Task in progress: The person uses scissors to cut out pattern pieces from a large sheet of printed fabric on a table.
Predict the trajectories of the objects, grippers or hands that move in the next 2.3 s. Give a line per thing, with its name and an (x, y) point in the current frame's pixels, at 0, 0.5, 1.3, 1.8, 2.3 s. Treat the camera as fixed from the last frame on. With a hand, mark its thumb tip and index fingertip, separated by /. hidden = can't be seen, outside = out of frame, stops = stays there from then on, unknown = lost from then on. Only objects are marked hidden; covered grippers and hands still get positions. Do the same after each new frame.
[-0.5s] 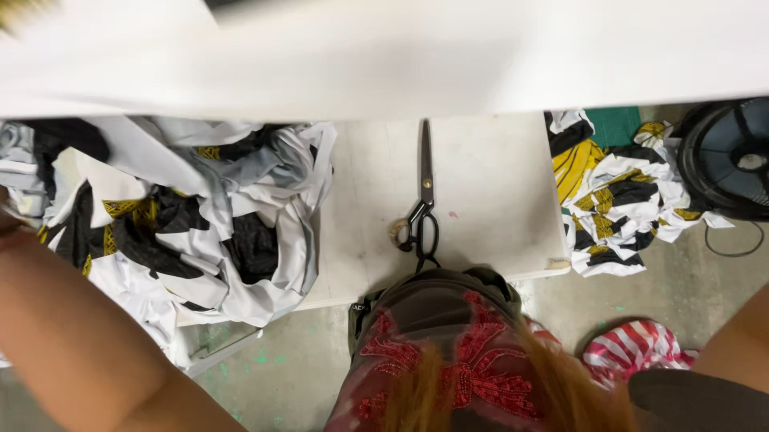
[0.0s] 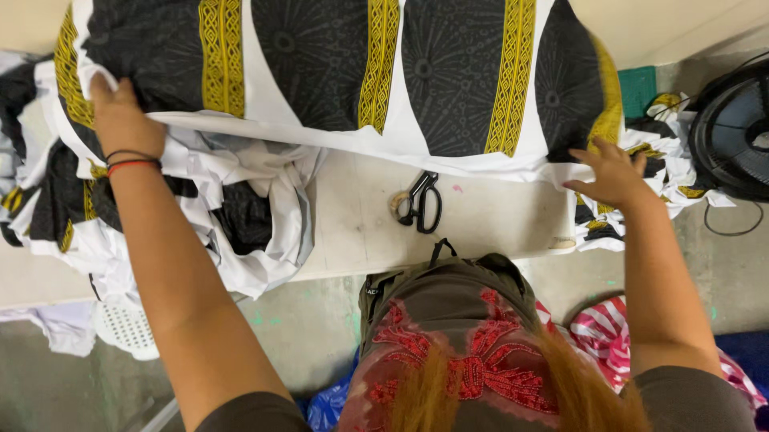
black-handled fabric scissors: (423, 192) (422, 190) (395, 236) (402, 261) (402, 248)
black, yellow and white printed fabric sheet: (348, 78) (340, 109) (395, 121) (402, 116) (407, 118)
left hand: (140, 113)/(121, 77) (427, 190)/(426, 180) (398, 290)/(384, 270) (406, 315)/(395, 288) (412, 295)/(402, 274)
right hand: (573, 187)/(574, 152) (448, 166)/(440, 143) (327, 187)/(318, 159) (434, 179)/(429, 150) (424, 188)/(428, 143)

